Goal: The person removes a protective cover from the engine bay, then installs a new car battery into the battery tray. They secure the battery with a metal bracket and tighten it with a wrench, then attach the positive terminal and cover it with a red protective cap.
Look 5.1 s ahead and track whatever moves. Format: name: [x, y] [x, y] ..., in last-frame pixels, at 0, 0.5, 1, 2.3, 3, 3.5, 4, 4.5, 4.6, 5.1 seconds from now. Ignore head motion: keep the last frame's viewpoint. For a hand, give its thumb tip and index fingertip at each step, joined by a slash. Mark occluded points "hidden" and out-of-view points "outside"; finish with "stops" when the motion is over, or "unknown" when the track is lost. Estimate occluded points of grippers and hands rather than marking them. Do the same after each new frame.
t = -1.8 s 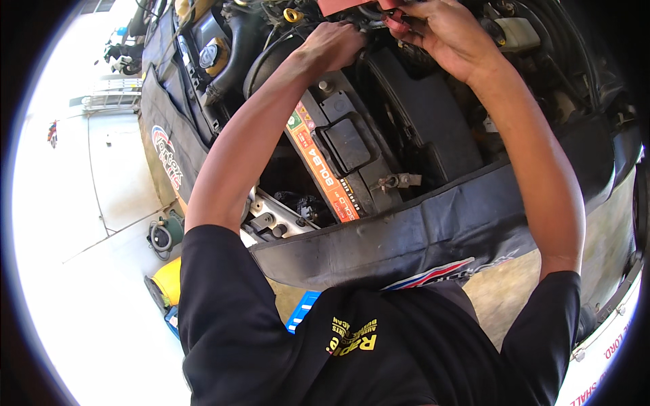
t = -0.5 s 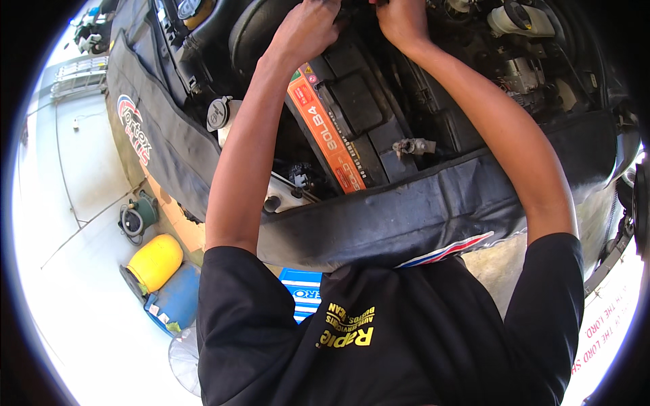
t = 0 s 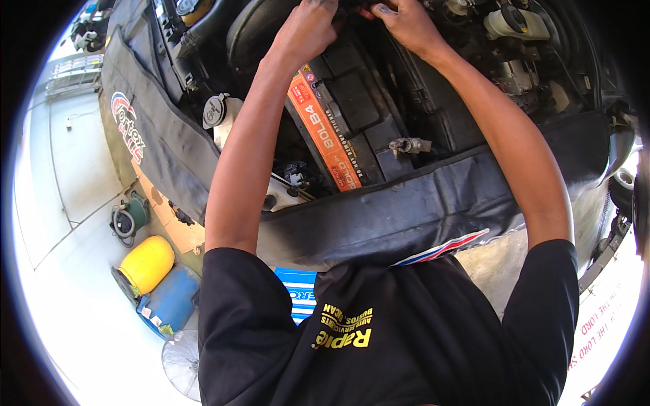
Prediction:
positive battery terminal with red cap: [366, 11] [365, 9] [362, 0] [346, 8] [333, 17] [340, 16] [340, 16] [344, 17] [341, 18] [337, 18]
left hand: [327, 23]/outside [323, 21]/outside [388, 45]/[381, 32] [378, 33]/[361, 20] [380, 31]/[355, 12] [375, 27]/[358, 13] [383, 23]/[363, 4] [374, 21]/[349, 2] [371, 21]/[349, 5] [371, 20]/[354, 0]
right hand: [372, 5]/[369, 6] outside outside outside outside [362, 8]/[354, 9] [368, 8]/[362, 13] [360, 4]/outside [359, 8]/outside [357, 9]/outside

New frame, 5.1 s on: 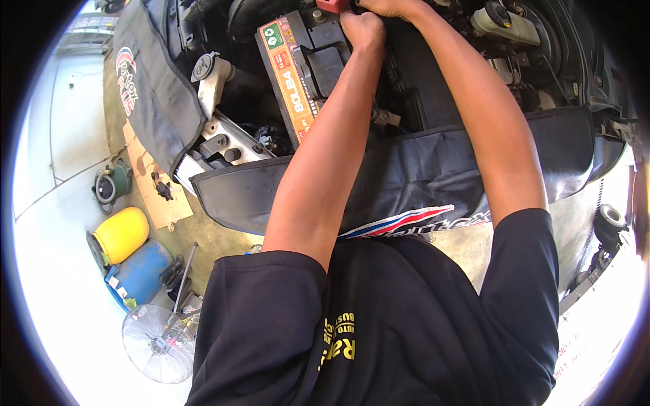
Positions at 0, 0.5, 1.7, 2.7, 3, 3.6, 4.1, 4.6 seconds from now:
left hand: [365, 10]/outside [363, 14]/outside [368, 18]/outside outside outside outside outside outside

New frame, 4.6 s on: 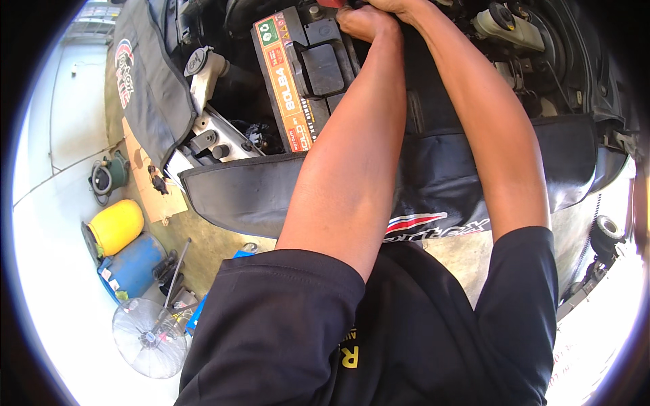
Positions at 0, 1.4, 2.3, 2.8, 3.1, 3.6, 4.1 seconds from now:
positive battery terminal with red cap: [332, 3] outside outside outside outside outside hidden

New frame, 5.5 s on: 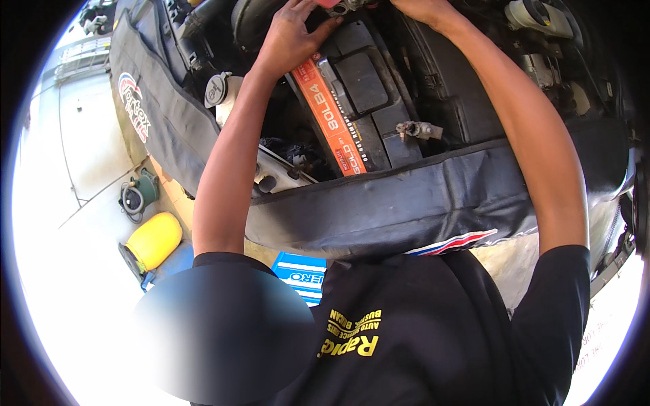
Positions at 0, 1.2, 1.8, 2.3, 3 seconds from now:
positive battery terminal with red cap: [330, 3] [307, 6] [317, 10] [326, 10] [326, 4]
left hand: [338, 19]/outside [320, 23]/[314, 1] [322, 15]/[312, 17] [318, 18]/[309, 25] [325, 12]/outside
right hand: outside [344, 3]/outside [357, 4]/[357, 2] [357, 4]/outside [359, 3]/outside

